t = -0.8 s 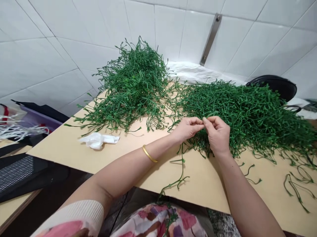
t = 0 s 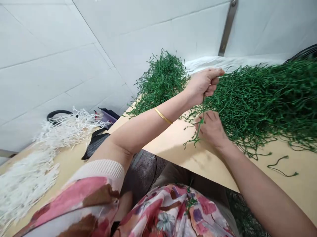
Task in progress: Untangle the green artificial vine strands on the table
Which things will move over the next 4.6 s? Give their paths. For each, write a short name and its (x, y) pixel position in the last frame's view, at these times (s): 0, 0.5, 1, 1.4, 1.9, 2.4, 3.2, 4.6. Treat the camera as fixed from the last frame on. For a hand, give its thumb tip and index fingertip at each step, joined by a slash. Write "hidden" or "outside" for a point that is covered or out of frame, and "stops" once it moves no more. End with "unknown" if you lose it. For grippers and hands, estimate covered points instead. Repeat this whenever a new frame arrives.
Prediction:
small tangled bunch of green vine strands: hidden hidden hidden hidden hidden hidden (184, 95) (231, 60)
right hand: (196, 124)/(196, 123) (195, 124)/(194, 125) (196, 123)/(194, 123) (192, 122)/(191, 123) (193, 121)/(193, 125) (202, 115)/(199, 116) (185, 98)/(187, 91) (232, 50)/(235, 59)

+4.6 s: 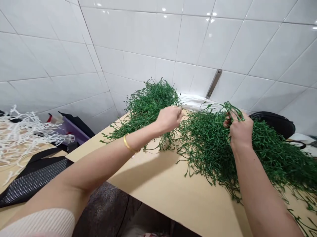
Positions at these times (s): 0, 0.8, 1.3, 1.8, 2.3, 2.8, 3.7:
small tangled bunch of green vine strands: (229, 115) (234, 203) (215, 173) (185, 119) (189, 149) (183, 143) (187, 156)
left hand: (185, 116)/(184, 120) (205, 134)/(207, 140) (221, 156)/(218, 163) (185, 108)/(190, 100) (190, 123)/(192, 121) (183, 124)/(186, 123) (193, 133)/(198, 136)
right hand: (231, 110)/(231, 115) (249, 197)/(244, 192) (219, 179)/(220, 178) (218, 156)/(214, 152) (199, 149)/(194, 144) (191, 145)/(191, 138) (215, 143)/(216, 136)

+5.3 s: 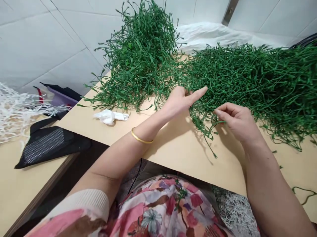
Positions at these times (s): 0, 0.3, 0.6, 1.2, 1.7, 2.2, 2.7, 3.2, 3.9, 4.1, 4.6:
small tangled bunch of green vine strands: (202, 122) (196, 134) (204, 137) (204, 148) (206, 147) (209, 146) (220, 140) (222, 144) (218, 140) (216, 139) (215, 138)
left hand: (191, 82)/(192, 92) (196, 116)/(192, 119) (210, 121)/(204, 122) (192, 154)/(198, 152) (196, 146)/(188, 151) (206, 147)/(205, 146) (214, 138)/(211, 138) (219, 145)/(215, 139) (215, 142)/(216, 137) (214, 140)/(215, 135) (212, 137)/(214, 133)
right hand: (216, 112)/(216, 116) (227, 109)/(223, 115) (213, 147)/(217, 130) (217, 167)/(215, 158) (211, 164)/(207, 158) (224, 163)/(221, 157) (225, 161)/(229, 153) (236, 152)/(232, 154) (242, 163)/(251, 152) (217, 167)/(221, 165) (206, 157)/(211, 162)

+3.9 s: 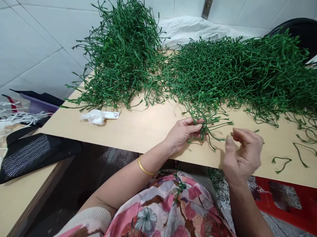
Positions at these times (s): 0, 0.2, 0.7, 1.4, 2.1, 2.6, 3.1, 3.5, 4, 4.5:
small tangled bunch of green vine strands: (207, 125) (205, 125) (204, 124) (206, 126) (212, 122) (216, 118) (211, 117) (213, 120) (210, 118) (213, 117)
left hand: (204, 127)/(204, 123) (203, 126)/(203, 121) (201, 123)/(203, 119) (203, 125)/(205, 120) (207, 118)/(207, 116) (212, 121)/(211, 118) (208, 117)/(203, 114) (211, 126)/(207, 119) (209, 115)/(200, 114) (213, 110)/(204, 116)
right hand: (228, 141)/(235, 130) (208, 149)/(210, 146) (198, 143)/(203, 146) (200, 141)/(206, 135) (218, 128)/(218, 129) (210, 131)/(210, 132) (218, 128)/(217, 122) (213, 128)/(210, 123) (222, 130)/(225, 122) (215, 127)/(215, 125)

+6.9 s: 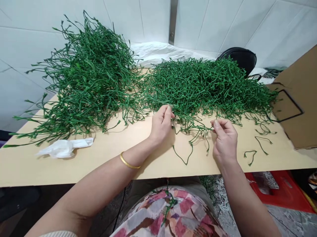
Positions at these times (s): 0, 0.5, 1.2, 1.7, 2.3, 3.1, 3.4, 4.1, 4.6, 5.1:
small tangled bunch of green vine strands: (194, 130) (195, 135) (185, 125) (180, 130) (182, 133) (181, 131) (182, 131) (181, 134) (178, 134) (182, 132)
left hand: (172, 107)/(175, 111) (197, 137)/(199, 131) (184, 123)/(185, 122) (184, 123)/(185, 122) (186, 124)/(185, 126) (183, 123)/(185, 124) (184, 125)/(188, 124) (184, 127)/(186, 132) (186, 126)/(184, 129) (185, 122)/(183, 126)
right hand: (215, 122)/(215, 124) (203, 120)/(202, 122) (202, 140)/(200, 138) (195, 126)/(190, 124) (188, 126)/(185, 125) (205, 127)/(200, 121) (201, 123)/(193, 115) (183, 123)/(183, 131) (183, 122)/(182, 128) (205, 100)/(203, 106)

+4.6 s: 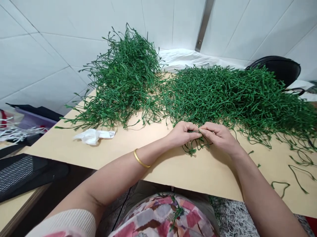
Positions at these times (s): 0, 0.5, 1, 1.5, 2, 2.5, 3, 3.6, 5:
small tangled bunch of green vine strands: (194, 143) (199, 141) (199, 140) (194, 143) (195, 150) (193, 142) (196, 146) (191, 145) (190, 149)
left hand: (204, 136)/(201, 138) (203, 132)/(200, 135) (202, 132)/(201, 133) (196, 134)/(201, 138) (205, 134)/(205, 133) (197, 122)/(196, 121) (198, 129)/(195, 127) (199, 130)/(196, 129) (200, 132)/(200, 135)
right hand: (201, 131)/(199, 137) (231, 112)/(226, 118) (209, 124)/(205, 123) (200, 131)/(206, 140) (213, 127)/(212, 141) (239, 109)/(233, 110) (236, 115)/(229, 110) (202, 128)/(195, 124) (199, 128)/(195, 130)

